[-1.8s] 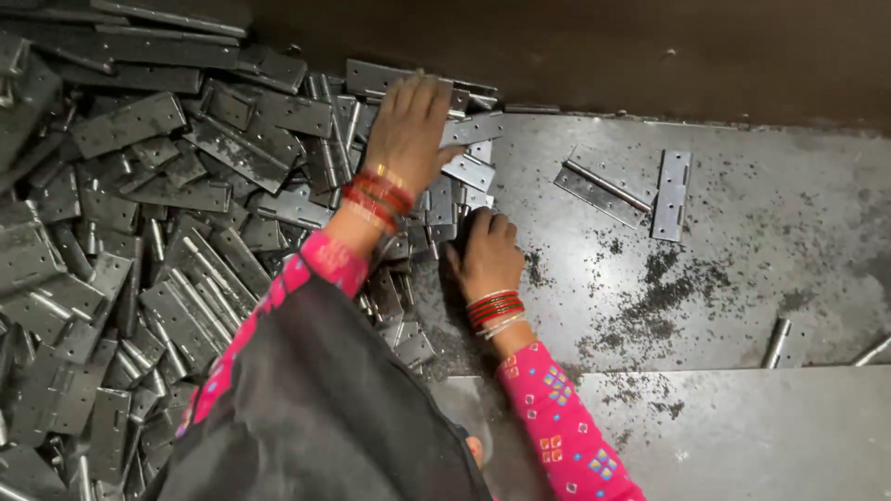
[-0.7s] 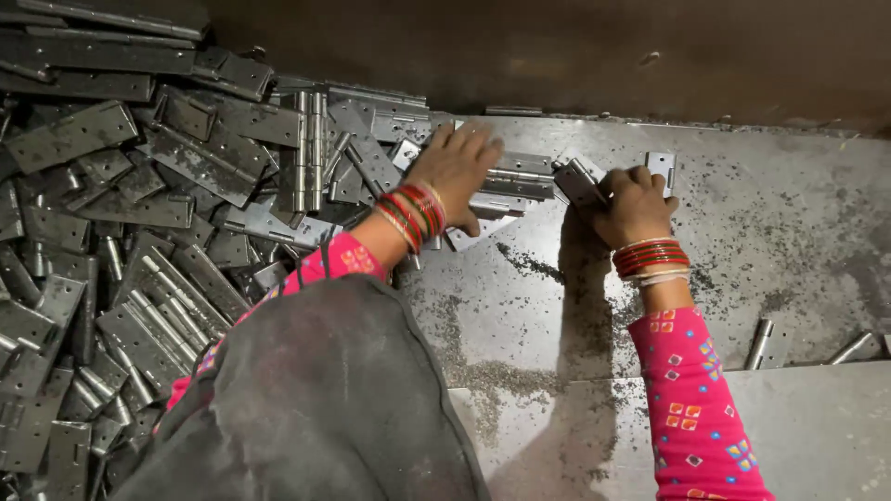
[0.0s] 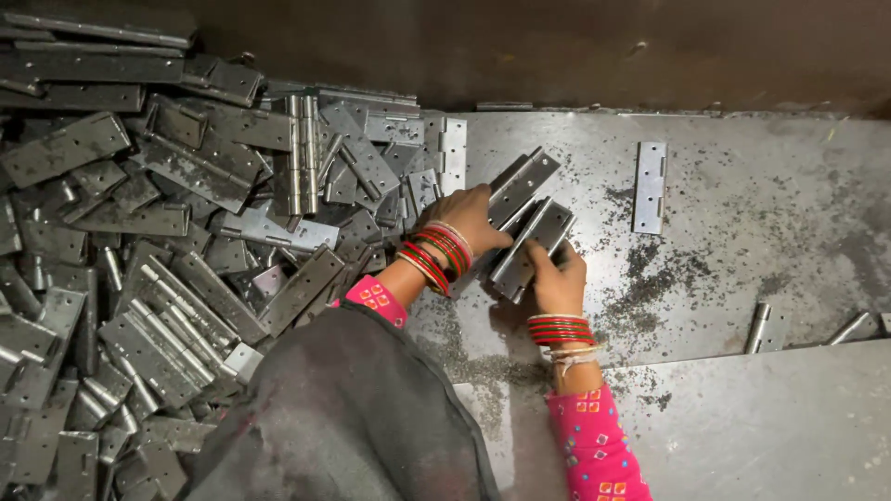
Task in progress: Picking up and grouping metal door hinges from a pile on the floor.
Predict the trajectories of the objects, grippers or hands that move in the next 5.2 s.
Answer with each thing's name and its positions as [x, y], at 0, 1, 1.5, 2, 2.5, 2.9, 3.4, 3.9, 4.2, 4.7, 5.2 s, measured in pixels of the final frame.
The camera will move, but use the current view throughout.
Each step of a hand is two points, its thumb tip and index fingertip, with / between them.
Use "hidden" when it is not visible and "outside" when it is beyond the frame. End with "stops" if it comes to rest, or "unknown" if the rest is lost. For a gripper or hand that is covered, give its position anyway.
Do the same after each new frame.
stack of steel hinges: [526, 223] [503, 261] [536, 285] [545, 282] [540, 278] [593, 324] [615, 335] [600, 347] [566, 342] [558, 337] [594, 295]
dark steel hinge: hidden [491, 211] [491, 211] [491, 211] [491, 211] [491, 211] [603, 179] [510, 214] [486, 204] [488, 236] hidden
left hand: [506, 243]/[481, 206] [481, 290]/[488, 257] [500, 302]/[516, 243] [507, 287]/[518, 245] [498, 289]/[507, 256] [558, 285]/[543, 262] [529, 212]/[516, 197] [473, 222]/[457, 215] [480, 240]/[453, 204] [472, 260]/[462, 226] [533, 305]/[538, 257]
right hand: [531, 245]/[532, 242] [489, 308]/[511, 250] [506, 326]/[537, 253] [516, 296]/[530, 268] [515, 294]/[528, 269] [593, 311]/[580, 293] [610, 322]/[594, 311] [596, 329]/[589, 308] [565, 327]/[553, 320] [553, 324]/[545, 314] [540, 314]/[555, 276]

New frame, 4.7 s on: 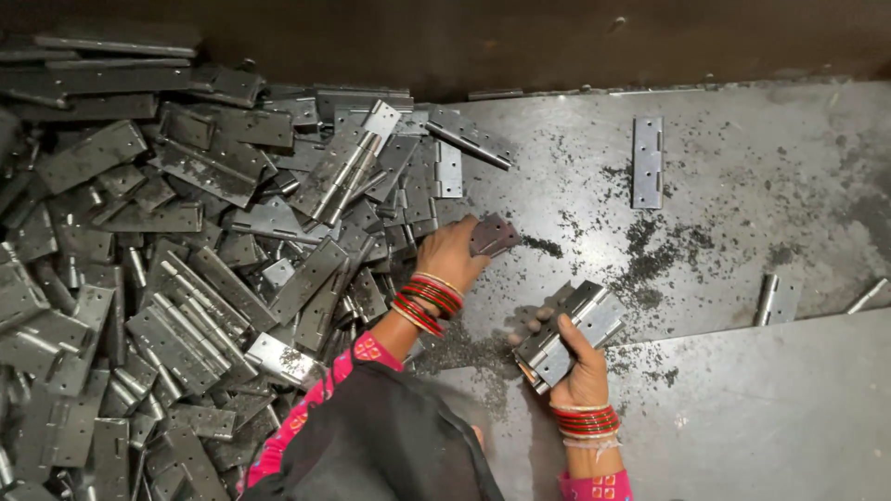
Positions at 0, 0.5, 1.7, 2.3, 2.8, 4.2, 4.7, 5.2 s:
stack of steel hinges: [569, 335] [604, 293] [860, 445] outside hidden hidden hidden hidden
folded steel hinge: [646, 163] [646, 163] [646, 163] [684, 168] [648, 202] hidden hidden hidden
stack of steel hinges: hidden hidden hidden hidden hidden [440, 162] [447, 206] [387, 263]
left hand: [482, 259]/[471, 225] [541, 304]/[545, 256] [681, 389]/[704, 354] [668, 189]/[700, 185] [629, 189]/[637, 185] [356, 209]/[321, 154] [369, 239]/[345, 211] [316, 296]/[275, 275]
right hand: [564, 322]/[556, 312] [549, 313]/[565, 274] [867, 466]/[861, 440] outside [758, 380]/[750, 367] [439, 188]/[468, 145] [440, 235]/[462, 218] [369, 277]/[387, 269]

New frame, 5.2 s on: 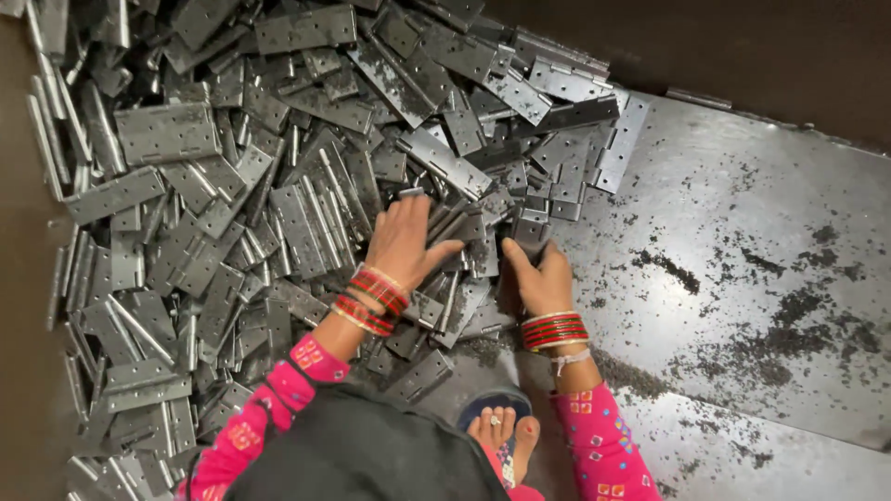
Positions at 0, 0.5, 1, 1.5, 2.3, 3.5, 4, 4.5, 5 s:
stack of steel hinges: [526, 239] [487, 242] [488, 272] [509, 318] [636, 303] [693, 287] [682, 333] [796, 370] [722, 280]
left hand: [455, 245]/[427, 211] [481, 247]/[441, 223] [488, 284]/[458, 238] [516, 337]/[487, 288] [618, 351]/[622, 258] [664, 307]/[677, 258] [668, 351]/[712, 261] [728, 360]/[788, 288] [708, 322]/[719, 289]
right hand: [507, 246]/[521, 244] [495, 242]/[502, 246] [488, 257]/[496, 277] [519, 311]/[518, 324] [610, 360]/[646, 279] [674, 303]/[683, 290] [632, 354]/[729, 297] [715, 363]/[844, 342] [700, 301]/[749, 288]

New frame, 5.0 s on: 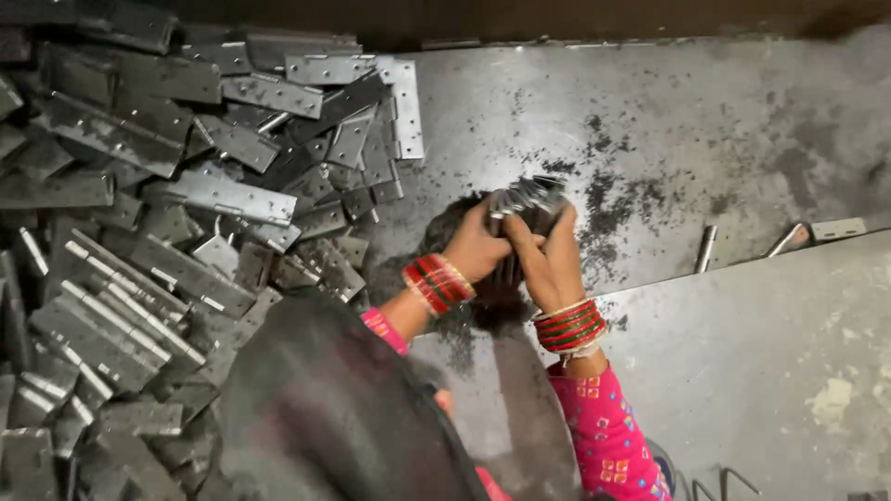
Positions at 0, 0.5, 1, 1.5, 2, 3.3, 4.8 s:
stack of steel hinges: [526, 209] [461, 286] [374, 292] [347, 298] [325, 295] [456, 245] [514, 213]
single steel hinge: hidden [554, 253] [561, 208] [613, 93] [475, 291] hidden hidden
left hand: [531, 250]/[528, 217] [455, 269]/[473, 258] [365, 287]/[392, 255] [331, 292]/[357, 261] [310, 293]/[338, 261] [475, 282]/[465, 225] [515, 256]/[507, 194]
right hand: [517, 235]/[548, 206] [566, 269]/[573, 261] [574, 237]/[576, 229] [623, 112]/[627, 105] [514, 317]/[505, 302] [495, 257]/[499, 249] [467, 247]/[522, 176]

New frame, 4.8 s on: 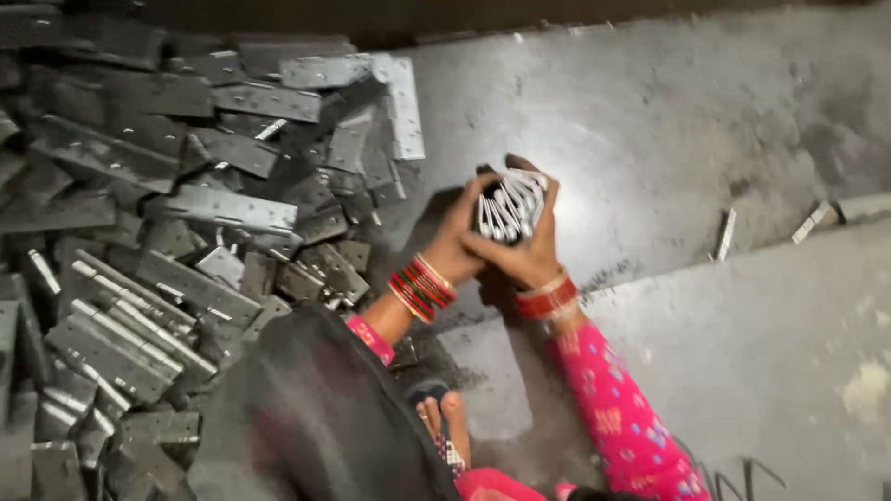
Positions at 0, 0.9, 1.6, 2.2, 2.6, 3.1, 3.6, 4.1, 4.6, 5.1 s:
stack of steel hinges: [510, 207] outside hidden hidden hidden hidden hidden hidden hidden hidden
stack of steel hinges: hidden hidden hidden hidden hidden hidden hidden [452, 189] [503, 257] [495, 260]
left hand: [513, 250]/[501, 190] [722, 427]/[744, 359] [469, 301]/[443, 267] [384, 251]/[323, 206] [386, 286]/[366, 252] [320, 257]/[229, 232] [416, 272]/[363, 221] [407, 282]/[372, 245] [445, 291]/[403, 237] [407, 313]/[428, 287]
right hand: [466, 244]/[515, 171] outside [515, 211]/[539, 180] [285, 168]/[288, 116] [318, 210]/[319, 157] [273, 185]/[318, 95] [371, 198]/[397, 168] [436, 202]/[456, 176] [476, 280]/[523, 236] [487, 287]/[524, 252]

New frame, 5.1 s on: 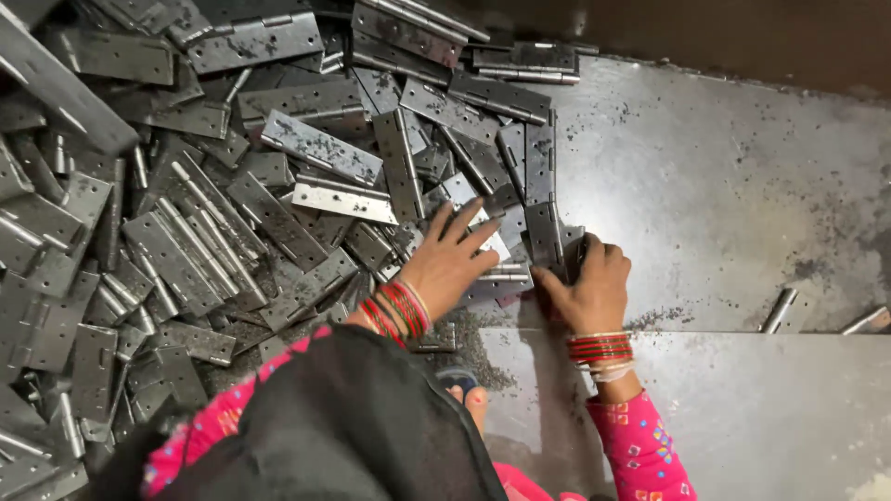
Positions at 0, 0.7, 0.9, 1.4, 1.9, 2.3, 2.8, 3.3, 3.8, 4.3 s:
stack of steel hinges: [557, 244] [557, 275] [542, 276] [526, 258] [526, 269] [523, 268] [524, 270] [511, 282] [571, 244] [561, 276]
left hand: [460, 268]/[488, 249] [479, 245]/[464, 213] [494, 254]/[479, 201] [514, 262]/[474, 206] [512, 281]/[480, 215] [509, 285]/[488, 225] [518, 291]/[494, 223] [498, 291]/[482, 226] [543, 268]/[539, 203] [539, 283]/[560, 229]
right hand: [541, 268]/[588, 243] [555, 291]/[574, 292] [536, 289]/[548, 290] [530, 283]/[532, 288] [528, 286]/[529, 290] [526, 288]/[527, 284] [527, 293]/[540, 282] [524, 288]/[534, 275] [563, 273]/[594, 242] [545, 299]/[575, 249]

